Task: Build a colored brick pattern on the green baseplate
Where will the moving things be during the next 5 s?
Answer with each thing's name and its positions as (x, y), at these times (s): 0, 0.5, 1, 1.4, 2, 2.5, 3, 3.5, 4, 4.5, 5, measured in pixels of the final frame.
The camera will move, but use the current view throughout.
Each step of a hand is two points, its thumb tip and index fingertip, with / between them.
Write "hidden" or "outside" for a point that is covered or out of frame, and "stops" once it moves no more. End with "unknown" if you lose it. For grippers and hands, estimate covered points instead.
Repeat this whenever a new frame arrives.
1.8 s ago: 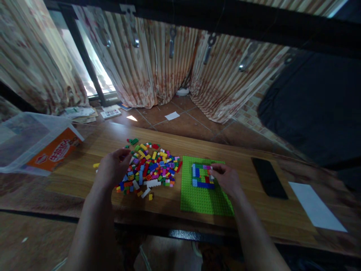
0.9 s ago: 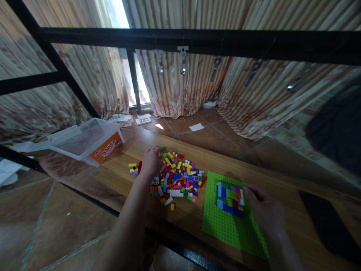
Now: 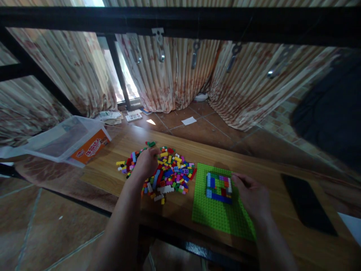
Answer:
small lime green brick: hidden hidden hidden (191, 181) (201, 186) (226, 189) (219, 187) (180, 193) (175, 192) stops
left hand: (155, 157)/(162, 154) (156, 159)/(161, 156) (175, 165)/(178, 162) (194, 179)/(194, 176) (204, 187)/(199, 189) (203, 185)/(201, 187) (203, 186)/(202, 189) (169, 167)/(171, 167) (161, 171)/(166, 168) (166, 175)/(170, 169) (176, 170)/(178, 168)
right hand: (234, 177)/(231, 176) (201, 188)/(196, 187) (188, 186)/(185, 183) (189, 185)/(189, 177) (204, 191)/(200, 184) (227, 193)/(225, 188) (221, 191)/(219, 187) (183, 197)/(178, 194) (178, 193)/(174, 192) (177, 191)/(173, 193) (192, 182)/(187, 181)

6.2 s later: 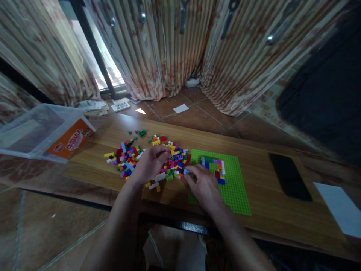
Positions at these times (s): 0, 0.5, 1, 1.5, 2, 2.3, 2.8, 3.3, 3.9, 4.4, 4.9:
small orange brick: (179, 177) (179, 177) (177, 181) (200, 167) (226, 168) (221, 168) (222, 168) (217, 168) (217, 167) stops
right hand: (186, 174)/(184, 171) (186, 176)/(182, 170) (179, 179)/(178, 181) (200, 168)/(198, 167) (228, 169)/(224, 169) (223, 168)/(219, 168) (225, 168)/(219, 165) (220, 170)/(216, 171) (221, 170)/(215, 170) (222, 170)/(213, 170) (222, 169)/(214, 163)

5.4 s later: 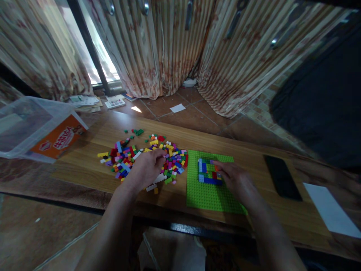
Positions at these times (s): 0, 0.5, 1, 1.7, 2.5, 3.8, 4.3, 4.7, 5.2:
left hand: (164, 158)/(167, 157) (164, 158)/(167, 158) (164, 159)/(167, 158) (165, 158)/(168, 158) (163, 158)/(167, 158) (193, 173)/(197, 175) (203, 179)/(208, 174) (206, 181)/(212, 170) (207, 182)/(214, 167)
right hand: (219, 171)/(211, 163) (219, 171)/(212, 162) (223, 166)/(224, 159) (217, 163)/(219, 159) (208, 166)/(209, 156) (226, 171)/(222, 173) (223, 170)/(220, 175) (223, 169)/(221, 174) (226, 173)/(224, 171)

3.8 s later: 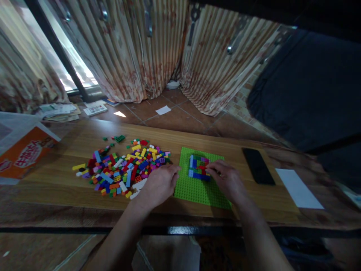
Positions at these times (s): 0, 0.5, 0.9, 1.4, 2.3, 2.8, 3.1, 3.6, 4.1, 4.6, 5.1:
left hand: (177, 175)/(180, 176) (187, 179)/(192, 174) (190, 181)/(195, 169) (191, 181)/(197, 165) (194, 181)/(199, 166) (193, 180)/(199, 165) (193, 179)/(198, 165) (195, 181)/(197, 163) (182, 172)/(186, 157) (150, 155)/(150, 144) (136, 156)/(138, 146)
right hand: (207, 168)/(205, 170) (205, 168)/(203, 172) (205, 167)/(204, 171) (209, 170)/(206, 168) (208, 167)/(205, 169) (209, 163)/(210, 161) (208, 163)/(210, 161) (213, 159)/(209, 158) (216, 159)/(212, 161) (216, 158)/(213, 159) (170, 176)/(165, 173)

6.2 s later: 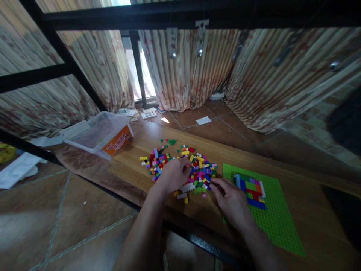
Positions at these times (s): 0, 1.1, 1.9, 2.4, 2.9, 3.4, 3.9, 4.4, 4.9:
long red brick: hidden hidden (254, 188) (243, 189) (244, 189) (243, 188) (243, 189) stops
left hand: (188, 168)/(192, 168) (178, 164)/(180, 162) (232, 187)/(239, 188) (237, 188)/(242, 187) (237, 185)/(240, 188) (238, 184)/(240, 191) (238, 184)/(240, 193) (237, 183)/(238, 193) (236, 184)/(243, 188)
right hand: (212, 185)/(209, 181) (217, 183)/(212, 181) (265, 194)/(259, 191) (255, 192)/(249, 190) (255, 189)/(250, 192) (253, 187)/(252, 191) (251, 189)/(256, 194) (261, 186)/(262, 192) (266, 188)/(259, 192)

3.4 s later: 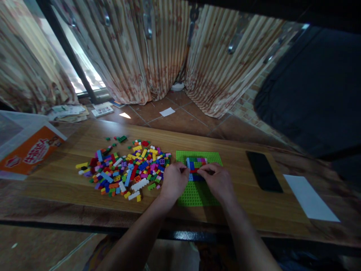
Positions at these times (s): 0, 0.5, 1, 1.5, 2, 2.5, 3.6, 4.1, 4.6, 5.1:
yellow brick: hidden hidden hidden hidden hidden hidden (150, 153) (181, 166) (173, 159) (137, 156)
left hand: (187, 169)/(190, 175) (187, 169)/(189, 177) (187, 169)/(188, 177) (185, 169)/(192, 172) (176, 170)/(184, 166) (145, 164)/(151, 155) (150, 156)/(154, 156) (179, 166)/(179, 165) (170, 162)/(173, 161) (137, 157)/(141, 154)
right hand: (199, 169)/(199, 172) (198, 170)/(203, 173) (205, 165)/(207, 171) (210, 166)/(207, 171) (212, 165)/(212, 169) (203, 159)/(203, 162) (201, 158)/(201, 161) (205, 161)/(204, 159) (208, 162)/(205, 163) (201, 163)/(198, 163)

